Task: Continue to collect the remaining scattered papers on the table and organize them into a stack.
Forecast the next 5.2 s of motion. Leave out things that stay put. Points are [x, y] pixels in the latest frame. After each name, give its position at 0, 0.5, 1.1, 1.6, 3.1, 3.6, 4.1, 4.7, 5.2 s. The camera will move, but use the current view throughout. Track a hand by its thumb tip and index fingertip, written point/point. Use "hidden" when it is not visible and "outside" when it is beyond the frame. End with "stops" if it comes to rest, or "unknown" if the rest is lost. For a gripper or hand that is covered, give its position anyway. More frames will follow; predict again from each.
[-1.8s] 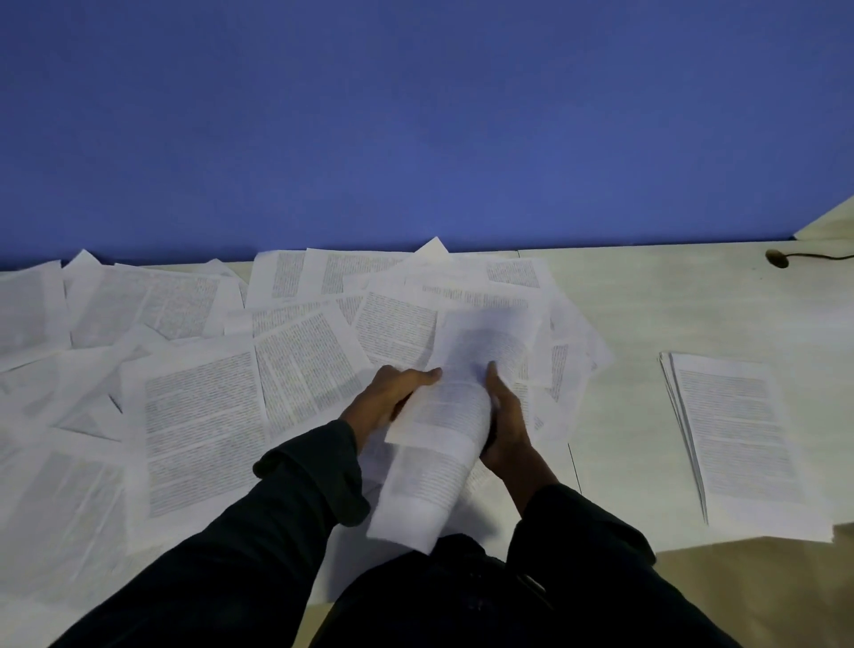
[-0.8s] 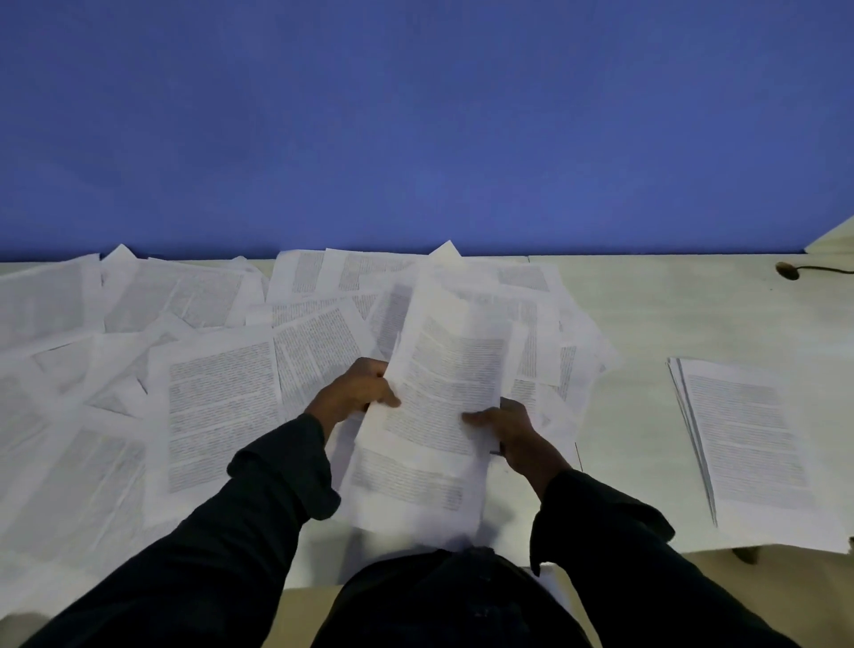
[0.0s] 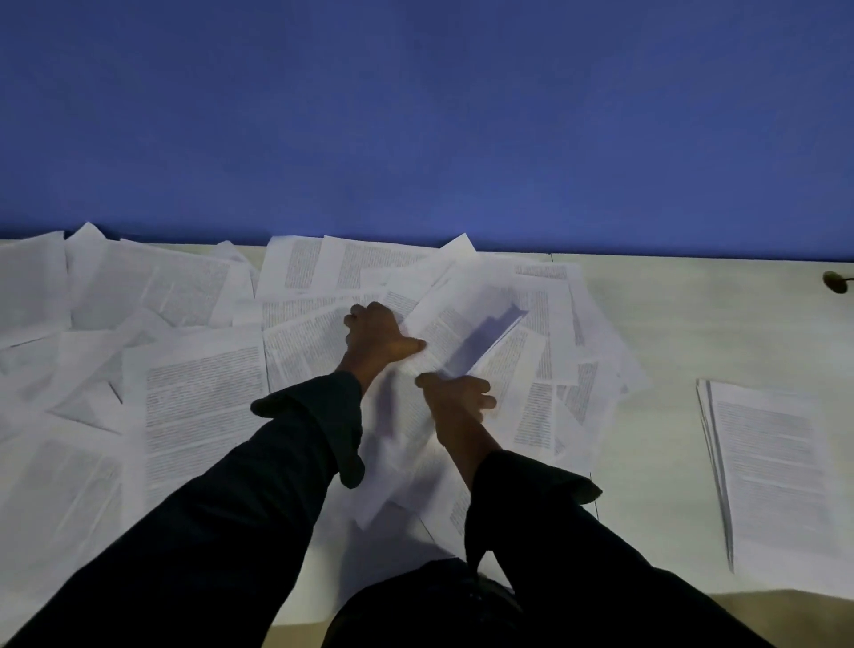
bundle of printed white sheets: [434, 374] [461, 390] [455, 403] [471, 411] [528, 407] [494, 453] [494, 433] [502, 447] [480, 427]
left hand: [428, 343]/[378, 310] [422, 340]/[386, 312] [424, 355]/[405, 319] [465, 363]/[441, 311] [482, 286]/[476, 289] [429, 362]/[428, 363] [443, 404]/[443, 390] [406, 460]/[432, 433] [456, 432]/[473, 404]
right hand: [420, 376]/[484, 391] [492, 409]/[502, 407] [493, 414]/[501, 410] [491, 399]/[544, 416] [554, 421]/[550, 404] [533, 456]/[540, 460] [530, 444]/[546, 457] [558, 445]/[570, 448] [538, 415]/[571, 418]

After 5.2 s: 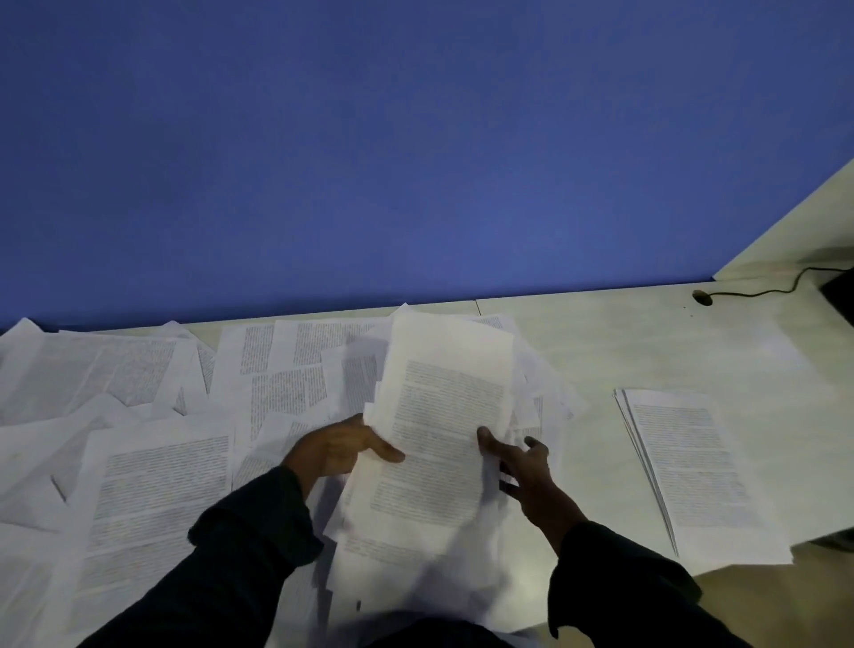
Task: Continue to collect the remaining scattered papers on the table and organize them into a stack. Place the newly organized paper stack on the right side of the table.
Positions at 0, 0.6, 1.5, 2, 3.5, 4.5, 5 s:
bundle of printed white sheets: [430, 454] [421, 475] [389, 519] [378, 522] [473, 469] [693, 470] [688, 433]
left hand: [406, 460]/[420, 433] [405, 439]/[406, 420] [380, 408]/[364, 423] [388, 443]/[384, 432] [398, 437]/[412, 443] [681, 460]/[665, 455] [567, 451]/[563, 451]
right hand: [478, 433]/[511, 435] [453, 434]/[451, 424] [449, 403]/[444, 440] [443, 400]/[426, 421] [509, 481]/[500, 452] [766, 461]/[763, 450] [616, 419]/[609, 405]

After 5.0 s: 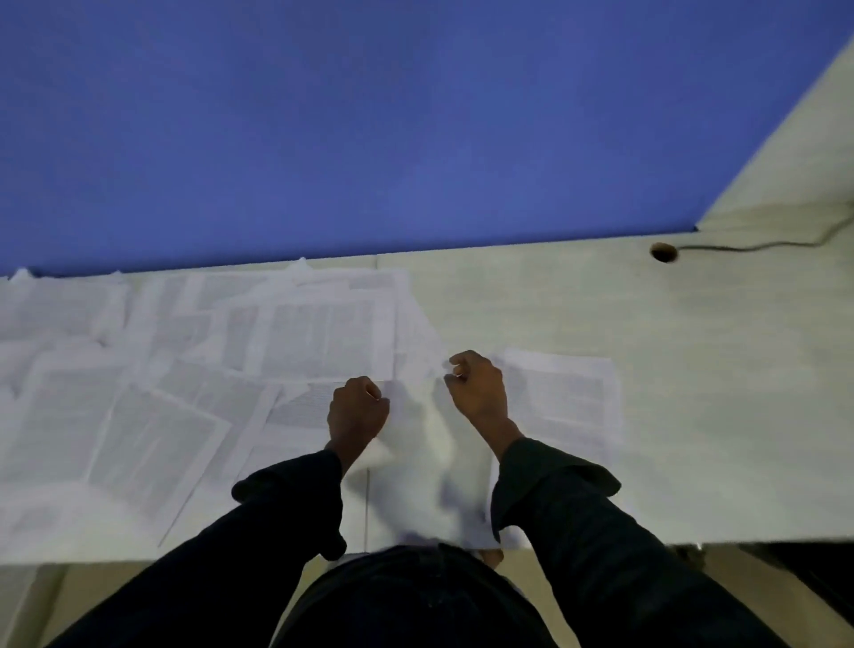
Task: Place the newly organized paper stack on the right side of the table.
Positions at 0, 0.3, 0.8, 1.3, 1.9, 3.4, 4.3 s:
bundle of printed white sheets: [324, 338] [324, 338] [318, 342] [305, 348] [305, 360] [278, 309] [297, 423]
left hand: [381, 406]/[380, 406] [292, 392]/[284, 384] [288, 313]/[255, 277] [296, 314]/[279, 274] [287, 325]/[312, 296] [165, 261]/[181, 261] [256, 393]/[254, 390]
right hand: [450, 381]/[450, 367] [362, 373]/[414, 339] [322, 335]/[412, 327] [311, 335]/[375, 315] [305, 334]/[356, 313] [364, 320]/[373, 324] [325, 366]/[336, 360]

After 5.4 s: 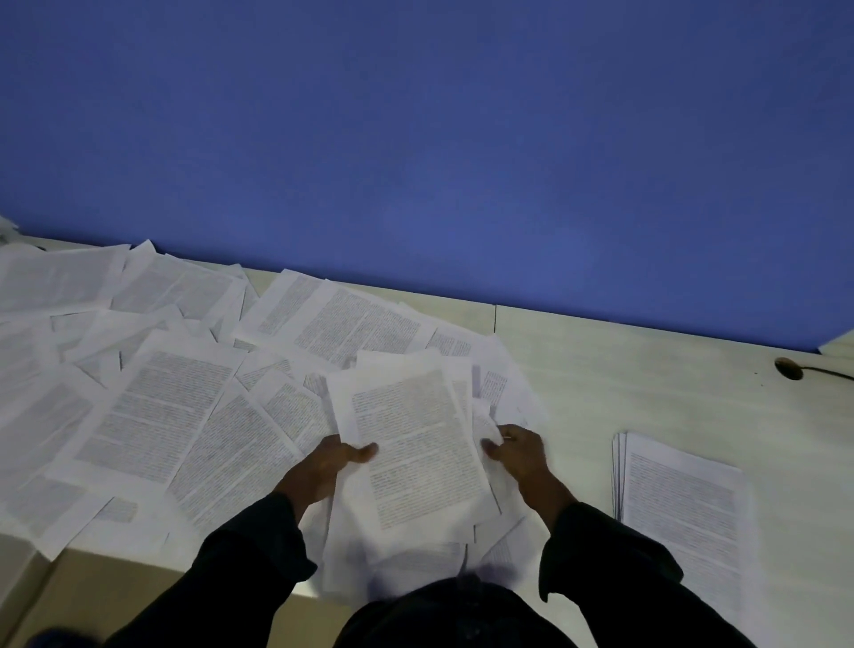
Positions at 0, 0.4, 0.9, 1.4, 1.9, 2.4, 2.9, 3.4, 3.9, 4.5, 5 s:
bundle of printed white sheets: [416, 454] [422, 449] [384, 394] [428, 418] [401, 451] [414, 437] [450, 455] [458, 470] [460, 478] [470, 482] [436, 406]
left hand: [382, 451]/[383, 439] [383, 440]/[387, 433] [384, 419]/[388, 413] [330, 403]/[364, 408] [376, 378]/[381, 378] [402, 408]/[410, 389] [430, 378]/[433, 357] [405, 373]/[403, 404] [402, 370]/[419, 392] [441, 500]/[448, 471] [407, 402]/[405, 401]
right hand: [479, 449]/[483, 443] [490, 450]/[498, 452] [506, 418]/[492, 442] [493, 454]/[497, 431] [496, 451]/[486, 438] [514, 385]/[500, 402] [488, 428]/[468, 393] [478, 427]/[478, 405] [472, 420]/[480, 403] [491, 464]/[483, 449] [508, 438]/[503, 426]

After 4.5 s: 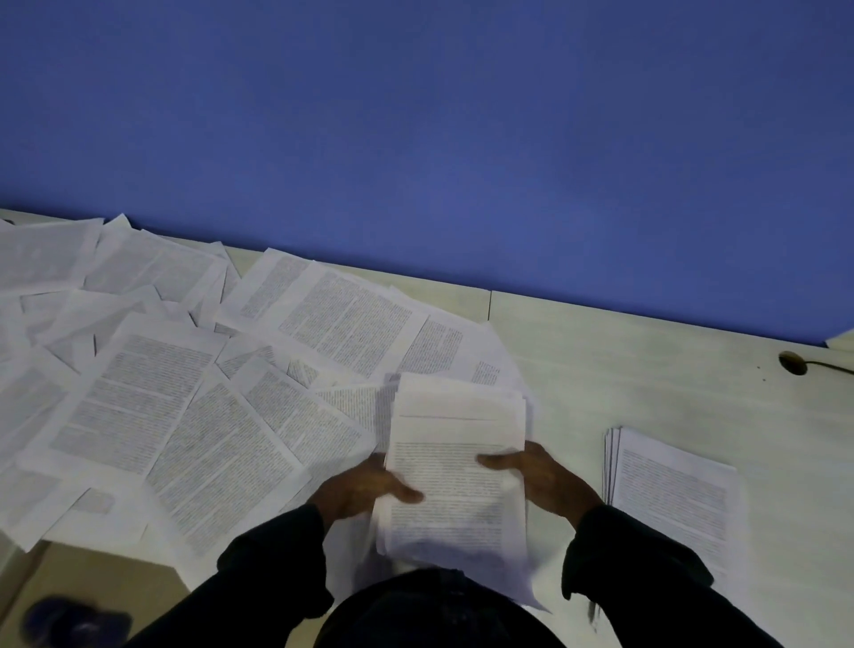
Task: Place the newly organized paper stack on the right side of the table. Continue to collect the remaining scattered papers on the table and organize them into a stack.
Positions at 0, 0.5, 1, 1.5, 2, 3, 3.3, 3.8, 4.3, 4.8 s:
bundle of printed white sheets: [456, 481] [423, 400] [447, 417] [444, 418] [439, 429] [670, 552] stops
bundle of printed white sheets: hidden hidden hidden hidden hidden [408, 452] [408, 452] [397, 502] [373, 484] [375, 476]
left hand: [425, 500]/[434, 468] [392, 396]/[391, 394] [334, 399]/[347, 391] [377, 396]/[387, 391] [406, 406]/[409, 375] [632, 540]/[625, 529] [580, 510]/[567, 505] [370, 471]/[347, 421] [392, 460]/[374, 390] [397, 464]/[391, 399]
right hand: [478, 463]/[471, 446] [497, 438]/[493, 423] [501, 464]/[495, 449] [491, 455]/[489, 430] [524, 444]/[511, 424] [729, 568]/[736, 573] [683, 514]/[691, 495] [433, 515]/[511, 488] [390, 514]/[473, 486] [423, 445]/[467, 449]

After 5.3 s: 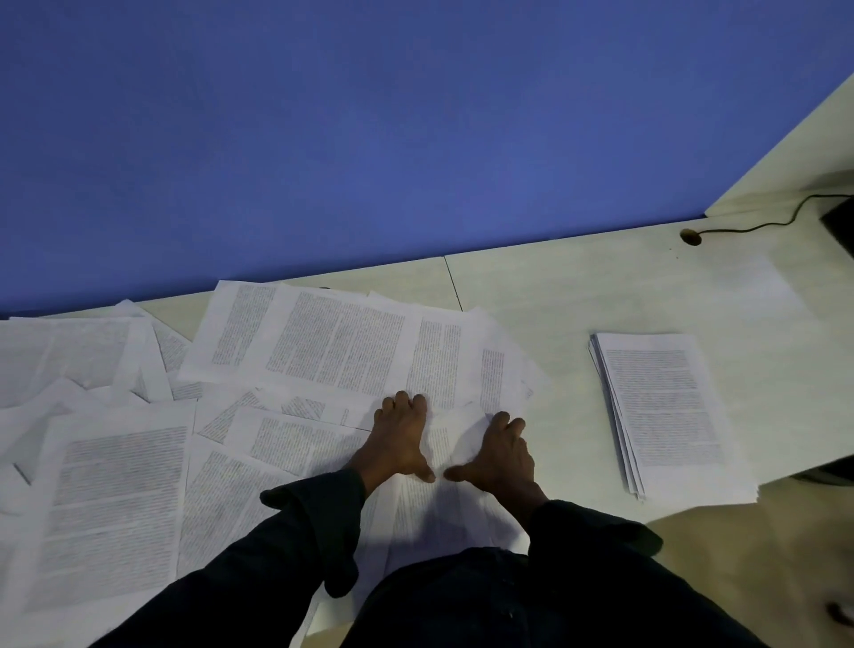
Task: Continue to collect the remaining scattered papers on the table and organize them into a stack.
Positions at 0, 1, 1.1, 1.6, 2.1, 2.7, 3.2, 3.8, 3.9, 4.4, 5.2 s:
bundle of printed white sheets: [440, 488] [399, 487] [387, 493] [393, 460] [408, 387] [401, 381] [412, 374] [456, 316] [448, 323] [429, 435] [426, 423]
left hand: [440, 471]/[423, 405] [322, 463]/[340, 432] [325, 476]/[343, 440] [353, 438]/[364, 408] [380, 338]/[383, 308] [390, 359]/[388, 319] [385, 341]/[389, 311] [415, 264]/[406, 251] [409, 276]/[395, 265] [374, 438]/[350, 426] [383, 403]/[373, 393]
right hand: [438, 470]/[492, 422] [449, 455]/[455, 446] [430, 458]/[429, 446] [455, 415]/[464, 442] [446, 409]/[509, 420] [433, 407]/[489, 404] [463, 394]/[475, 389] [516, 394]/[511, 385] [518, 392]/[514, 383] [544, 417]/[544, 430] [504, 412]/[499, 410]

